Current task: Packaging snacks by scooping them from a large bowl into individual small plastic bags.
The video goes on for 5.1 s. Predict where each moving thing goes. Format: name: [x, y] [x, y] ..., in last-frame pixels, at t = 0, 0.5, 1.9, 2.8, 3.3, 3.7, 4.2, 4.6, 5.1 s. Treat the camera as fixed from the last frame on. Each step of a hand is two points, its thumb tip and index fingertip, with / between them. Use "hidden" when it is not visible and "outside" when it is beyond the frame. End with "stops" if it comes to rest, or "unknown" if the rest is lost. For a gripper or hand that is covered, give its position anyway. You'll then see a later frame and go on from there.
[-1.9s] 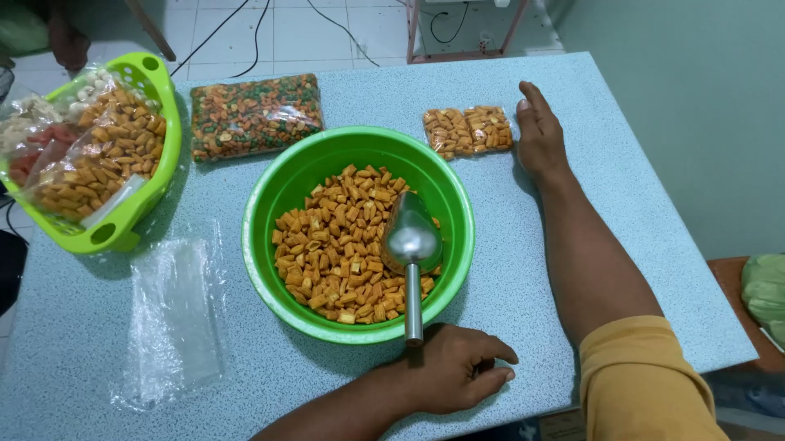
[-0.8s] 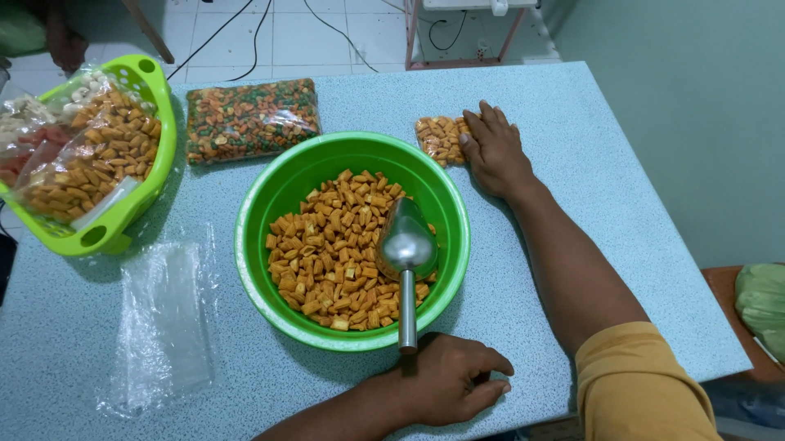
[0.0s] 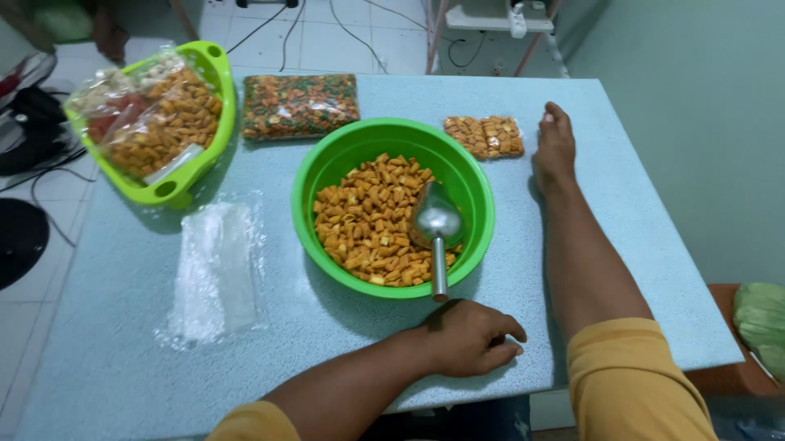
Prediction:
small clear plastic bag: hidden hidden hidden [204, 291] [204, 294] [202, 302] [362, 374] [399, 371] [410, 368]
left hand: [517, 350]/[525, 340] [498, 422]/[516, 396] [245, 341]/[247, 331] [247, 339]/[237, 316] [256, 339]/[237, 312] [239, 339]/[226, 318] [371, 373]/[353, 346] [389, 371]/[384, 345] [421, 381]/[413, 363]
right hand: [549, 117]/[547, 103] [532, 261]/[535, 216] [517, 323]/[521, 293] [517, 322]/[521, 292] [518, 322]/[521, 293] [518, 322]/[521, 293] [432, 398]/[426, 372] [415, 368]/[407, 355] [421, 370]/[420, 368]

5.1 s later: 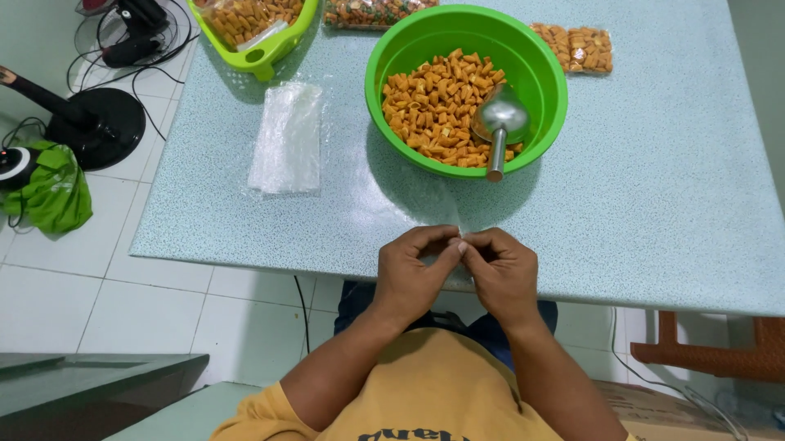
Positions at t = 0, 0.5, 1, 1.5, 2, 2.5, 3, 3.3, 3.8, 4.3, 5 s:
small clear plastic bag: [451, 229] [441, 230] [443, 229] [445, 234] [433, 228] [436, 229] [448, 233] [452, 232] [447, 238] stops
left hand: [459, 243]/[454, 229] [433, 229]/[440, 230] [438, 229]/[444, 236] [439, 231]/[445, 238] [419, 227]/[411, 219] [429, 231]/[425, 209] [438, 235]/[430, 225] [439, 240]/[438, 238] [439, 251]/[454, 235] [420, 253]/[437, 220] [420, 240]/[425, 222]
right hand: [460, 239]/[459, 239] [462, 240]/[459, 237] [471, 250]/[461, 259] [453, 245]/[472, 252] [448, 239]/[454, 243] [455, 234]/[462, 240] [464, 243]/[470, 251] [453, 246]/[469, 231] [458, 244]/[462, 243] [467, 237]/[473, 242] [456, 256]/[464, 253]

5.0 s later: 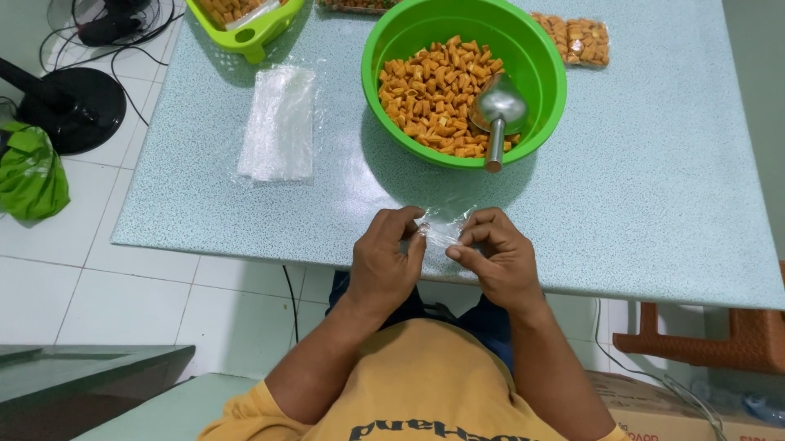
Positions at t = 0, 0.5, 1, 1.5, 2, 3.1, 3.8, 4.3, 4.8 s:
small clear plastic bag: [442, 230] [445, 228] [444, 229] [443, 232] [440, 240] [446, 245] [442, 238] [449, 243] [457, 242]
left hand: [415, 230]/[421, 212] [423, 230]/[422, 222] [423, 232]/[427, 227] [426, 230]/[428, 221] [422, 245]/[441, 217] [447, 269]/[465, 228] [450, 255]/[464, 219] [447, 256]/[464, 233] [450, 256]/[464, 241]
right hand: [452, 248]/[459, 245] [442, 242]/[473, 241] [466, 233]/[470, 235] [438, 265]/[435, 243] [454, 244]/[448, 235] [439, 269]/[444, 260] [445, 282]/[442, 219] [460, 239]/[460, 218] [457, 255]/[458, 231]

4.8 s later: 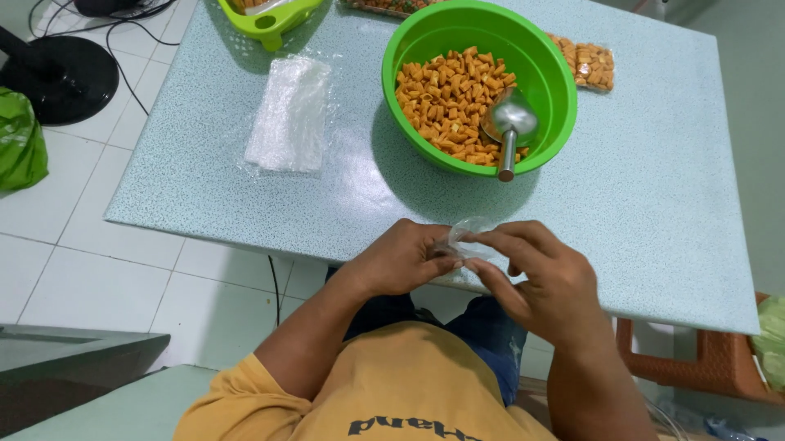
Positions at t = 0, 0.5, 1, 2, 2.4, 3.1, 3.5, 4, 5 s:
metal scoop: [510, 123] [510, 123] [510, 123] [510, 123] [510, 123] [520, 91] [565, 40] [527, 23] [506, 54]
small clear plastic bag: [469, 246] [461, 252] [469, 259] [468, 243] [463, 232] [436, 192] [438, 195] [453, 213] [431, 185]
left hand: [458, 259]/[472, 246] [467, 265]/[464, 266] [465, 278]/[462, 274] [467, 257]/[475, 237] [473, 246]/[475, 220] [430, 210]/[436, 200] [434, 211]/[436, 208] [437, 242]/[443, 238] [422, 217]/[425, 208]
right hand: [470, 258]/[474, 235] [470, 255]/[463, 254] [480, 261]/[461, 239] [484, 259]/[483, 239] [477, 244]/[478, 240] [523, 123]/[532, 96] [605, 10]/[600, 19] outside [551, 7]/[537, 33]

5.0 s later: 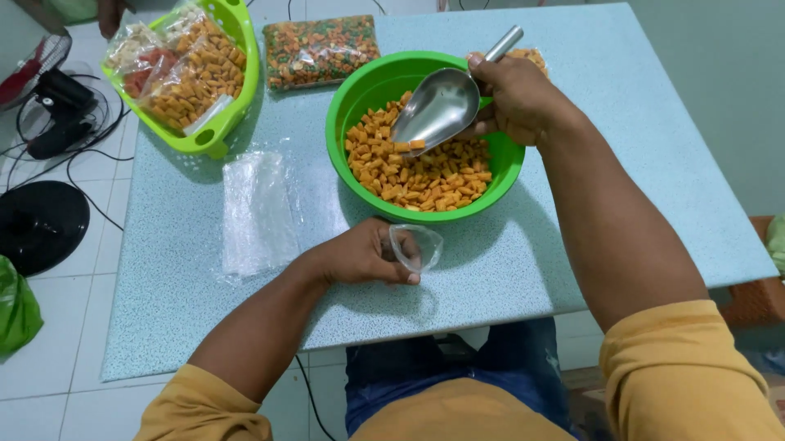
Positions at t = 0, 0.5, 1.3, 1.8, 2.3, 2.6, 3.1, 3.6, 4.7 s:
metal scoop: [444, 102] [458, 121] [445, 109] [430, 128] [452, 113] [468, 130] [458, 142] [415, 139] [459, 145]
left hand: [414, 284]/[414, 273] [411, 278]/[390, 279] [410, 274]/[398, 275] [410, 276]/[401, 273] [410, 274]/[404, 272] stops
right hand: [470, 56]/[466, 77] [488, 70]/[474, 91] [476, 57]/[475, 67] [445, 80]/[447, 99] [476, 64]/[471, 83] [494, 68]/[489, 92] [485, 69]/[481, 85] [434, 85]/[434, 101] [496, 78]/[485, 89]

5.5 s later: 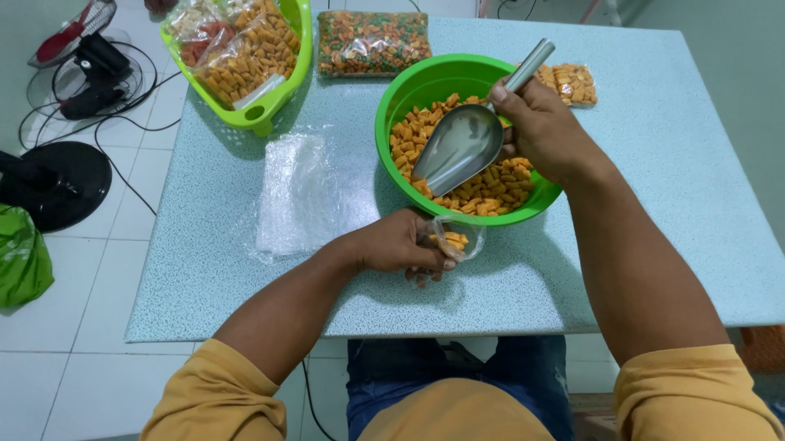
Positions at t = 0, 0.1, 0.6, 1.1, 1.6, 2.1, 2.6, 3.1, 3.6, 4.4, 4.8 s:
metal scoop: [466, 142] [466, 144] [479, 134] [520, 155] [482, 106] [467, 122] [465, 130] [481, 122] [535, 165] [471, 121] [457, 128]
small clear plastic bag: [454, 241] [453, 242] [453, 240] [455, 237] [458, 242] [462, 246] stops
left hand: [450, 270]/[444, 272] [451, 268]/[445, 272] [450, 266]/[447, 263] [451, 269]/[446, 268] [452, 269]/[455, 265] [453, 272]/[463, 260] [450, 278]/[463, 260] [448, 280]/[461, 265] [450, 277]/[455, 271] stops
right hand: [493, 91]/[490, 102] [492, 93]/[488, 106] [519, 88]/[507, 102] [564, 91]/[551, 104] [523, 62]/[518, 74] [498, 79]/[495, 95] [497, 89]/[488, 101] [521, 83]/[510, 101] [572, 106]/[561, 124] [509, 75]/[504, 87] [487, 82]/[484, 97]

